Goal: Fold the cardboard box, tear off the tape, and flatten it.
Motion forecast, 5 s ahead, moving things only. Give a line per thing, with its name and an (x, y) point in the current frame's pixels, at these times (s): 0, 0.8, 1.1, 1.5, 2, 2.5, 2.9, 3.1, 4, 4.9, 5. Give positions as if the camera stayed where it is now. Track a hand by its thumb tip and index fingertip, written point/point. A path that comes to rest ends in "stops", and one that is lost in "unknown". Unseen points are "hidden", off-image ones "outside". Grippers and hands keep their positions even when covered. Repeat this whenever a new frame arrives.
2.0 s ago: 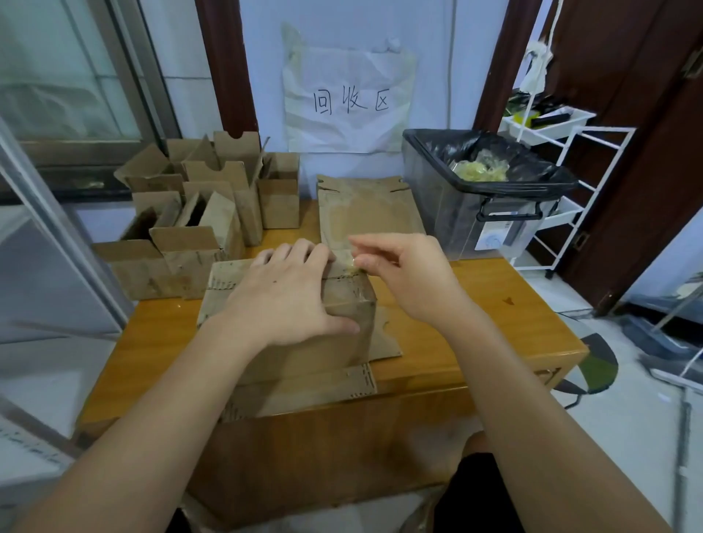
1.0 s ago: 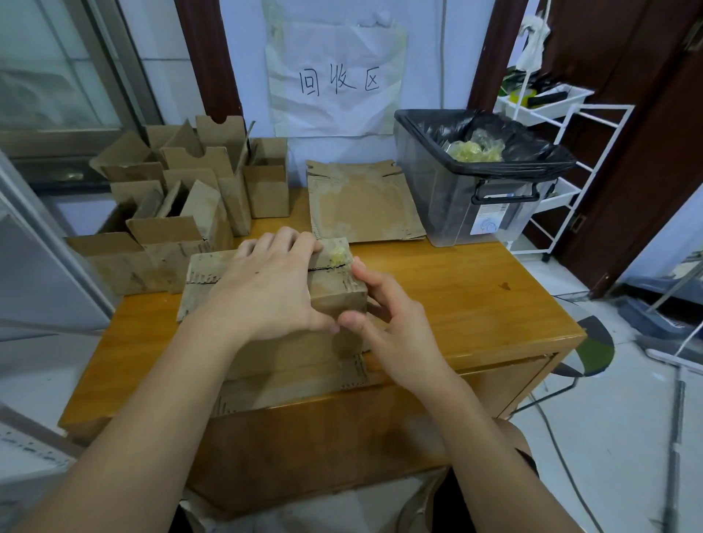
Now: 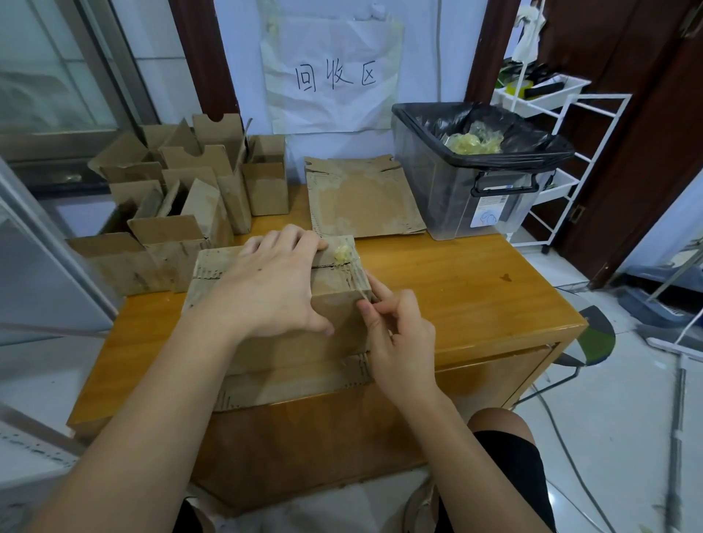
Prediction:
brown cardboard box: (281, 308) (292, 297) (288, 295) (289, 296) (310, 303) (322, 289) (323, 287) (322, 285) (323, 287) (319, 283) (318, 282)
crumpled yellowish tape: (344, 256) (355, 270) (333, 273) (353, 274) (371, 284) (352, 276) (354, 280) (343, 274) (345, 284) (358, 294) (354, 295)
left hand: (344, 330)/(327, 239) (362, 333)/(334, 252) (343, 338)/(325, 262) (342, 340)/(322, 262) (361, 352)/(342, 273) (328, 331)/(342, 259) (320, 329)/(343, 259) (320, 330)/(340, 261) (322, 331)/(339, 258) (352, 319)/(339, 257) (346, 316)/(340, 244)
right hand: (367, 303)/(377, 312) (347, 340)/(365, 288) (363, 312)/(341, 276) (364, 306)/(365, 306) (388, 310)/(386, 300) (349, 304)/(356, 292) (353, 311)/(358, 284) (351, 304)/(362, 267) (346, 297)/(346, 275) (367, 305)/(358, 274) (358, 304)/(351, 281)

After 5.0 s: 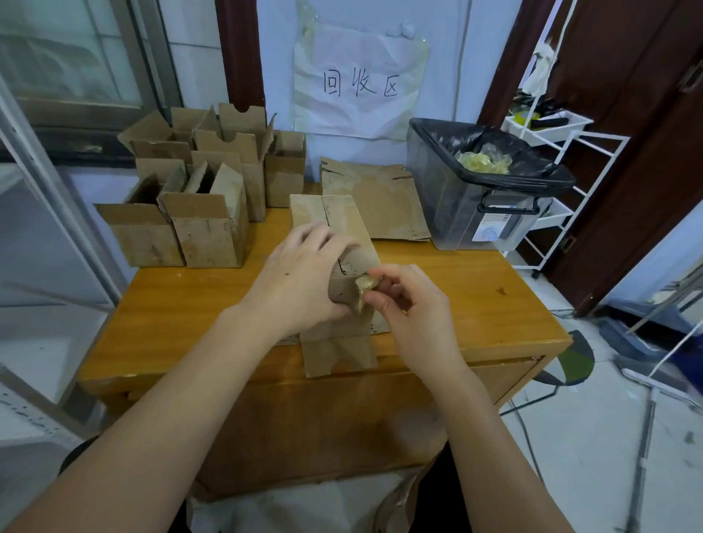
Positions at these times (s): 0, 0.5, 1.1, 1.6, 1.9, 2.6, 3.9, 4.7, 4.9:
brown cardboard box: (333, 271) (332, 270) (331, 272) (331, 273) (342, 282) (365, 268) (375, 252) (339, 283) (328, 285)
crumpled yellowish tape: (366, 286) (356, 287) (423, 274) (397, 269) (405, 266) (472, 188) (471, 145) hidden hidden
left hand: (355, 306)/(357, 239) (355, 304)/(358, 238) (343, 307)/(356, 238) (342, 309)/(357, 240) (337, 313)/(365, 256) (351, 268)/(367, 239) (368, 260)/(364, 237) (337, 258)/(339, 231) (322, 238)/(318, 223)
right hand: (368, 295)/(365, 272) (359, 305)/(365, 268) (410, 283)/(425, 263) (389, 281)/(399, 251) (400, 281)/(407, 253) (477, 192)/(477, 174) (484, 128)/(475, 127) (358, 243)/(360, 218) (354, 234)/(354, 219)

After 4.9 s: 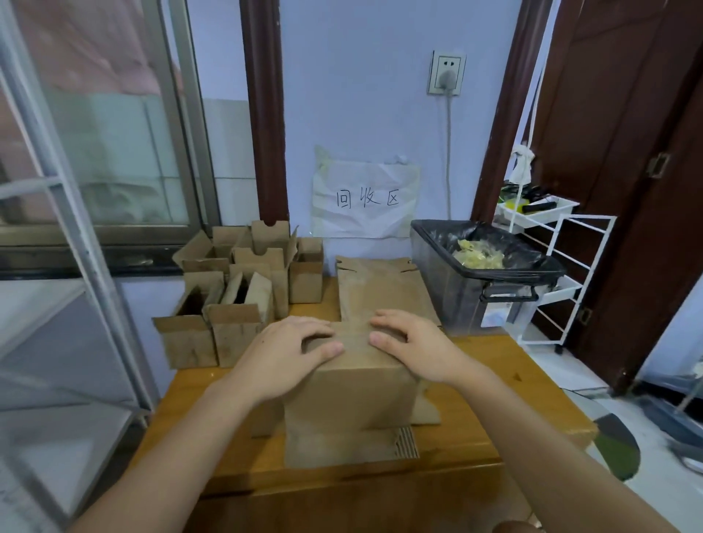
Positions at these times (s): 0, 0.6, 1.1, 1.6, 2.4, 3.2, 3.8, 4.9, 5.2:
left hand: (343, 341)/(338, 325) (326, 326)/(335, 322) (324, 321)/(337, 317) (328, 380)/(338, 335) (332, 384)/(327, 349) (344, 394)/(319, 315) (350, 392)/(344, 358) (269, 396)/(270, 360) (296, 344)/(287, 330)
right hand: (370, 335)/(369, 319) (382, 327)/(380, 323) (380, 325)/(379, 313) (380, 377)/(381, 313) (363, 400)/(417, 321) (355, 405)/(378, 305) (355, 396)/(371, 314) (354, 400)/(368, 315) (353, 399)/(366, 317)

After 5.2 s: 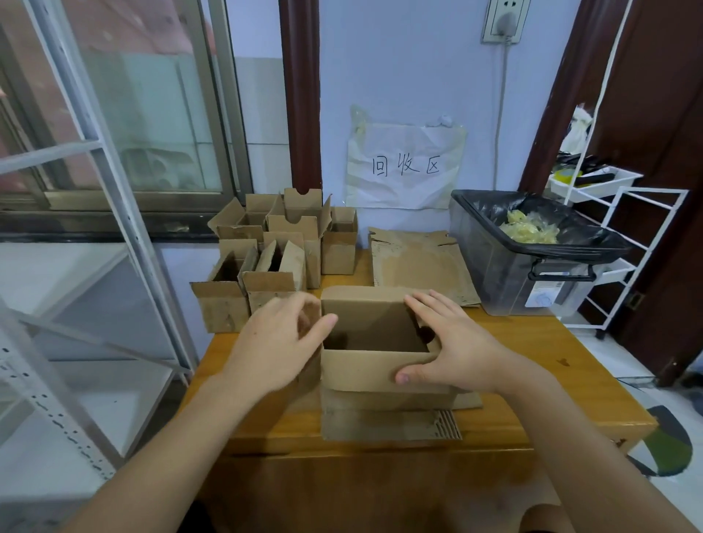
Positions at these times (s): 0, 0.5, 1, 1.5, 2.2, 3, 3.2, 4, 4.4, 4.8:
brown cardboard box: (381, 363) (382, 369) (382, 368) (390, 368) (398, 367) (394, 359) (396, 336) (392, 363) (398, 363) (420, 376)
left hand: (334, 315)/(323, 300) (384, 356)/(346, 285) (384, 360)/(344, 286) (384, 362)/(349, 285) (377, 332)/(356, 288) (351, 406)/(321, 349) (350, 371)/(319, 316) (331, 350)/(339, 321) (373, 343)/(358, 298) (422, 392)/(394, 322)
right hand: (393, 375)/(405, 290) (392, 377)/(404, 292) (412, 380)/(405, 347) (442, 349)/(447, 326) (453, 401)/(478, 331) (433, 419)/(468, 350) (439, 389)/(471, 322) (449, 348)/(448, 312) (431, 346)/(433, 292) (445, 384)/(452, 322)

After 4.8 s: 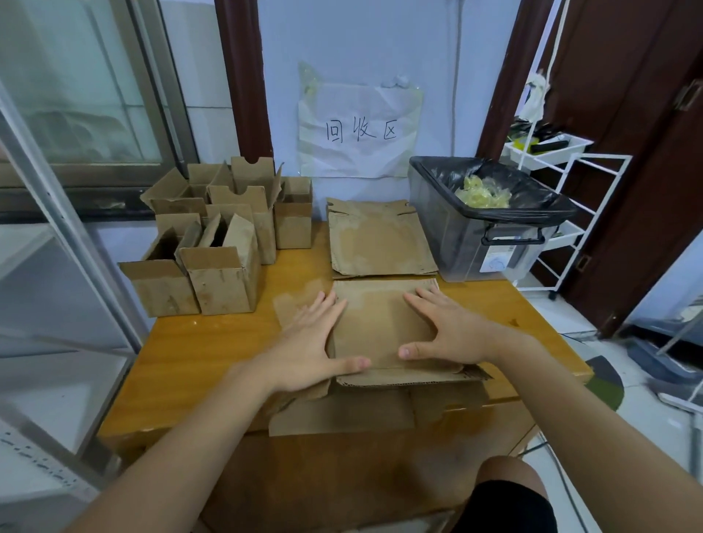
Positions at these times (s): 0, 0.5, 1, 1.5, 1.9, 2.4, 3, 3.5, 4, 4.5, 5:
brown cardboard box: (373, 346) (378, 366) (372, 365) (368, 370) (357, 350) (348, 322) (333, 343) (329, 344) (331, 345) (331, 345) (340, 336)
left hand: (373, 362)/(347, 293) (383, 399)/(360, 320) (393, 401)/(355, 324) (380, 411)/(353, 330) (342, 380)/(323, 308) (319, 306)/(292, 273) (309, 323)/(283, 302) (324, 332)/(294, 298) (322, 330)/(291, 299) (310, 326)/(285, 301) (309, 317)/(293, 295)
right hand: (397, 352)/(406, 290) (401, 372)/(412, 315) (390, 350)/(398, 313) (357, 344)/(352, 298) (383, 332)/(389, 270) (381, 321)/(417, 280) (346, 327)/(365, 286) (339, 333)/(357, 301) (339, 331)/(366, 300) (338, 335)/(368, 303) (364, 318)/(394, 277)

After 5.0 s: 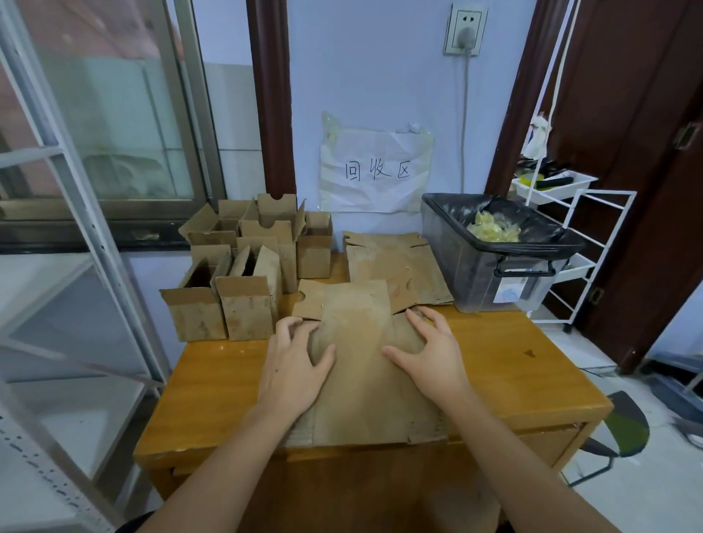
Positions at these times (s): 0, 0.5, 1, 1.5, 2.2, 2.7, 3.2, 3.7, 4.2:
brown cardboard box: (360, 363) (392, 291) (386, 271) (388, 273) (394, 263) stops
small open cardboard box: (249, 292) (249, 292) (249, 292) (249, 292) (249, 292) (249, 292) (249, 292) (256, 292) (289, 313)
left hand: (332, 343)/(317, 323) (370, 276)/(359, 261) (384, 312)/(382, 285) (392, 301)/(386, 283) (373, 290)/(363, 268) (295, 268)/(281, 233) (243, 290)/(227, 252) (256, 294)/(250, 261) (299, 322)/(284, 278)
right hand: (385, 346)/(412, 307) (425, 284)/(435, 251) (412, 259)/(415, 243) (397, 288)/(403, 276) (400, 283)/(399, 274) (326, 267)/(327, 240) (260, 300)/(270, 255) (264, 298)/(272, 271) (320, 325)/(309, 294)

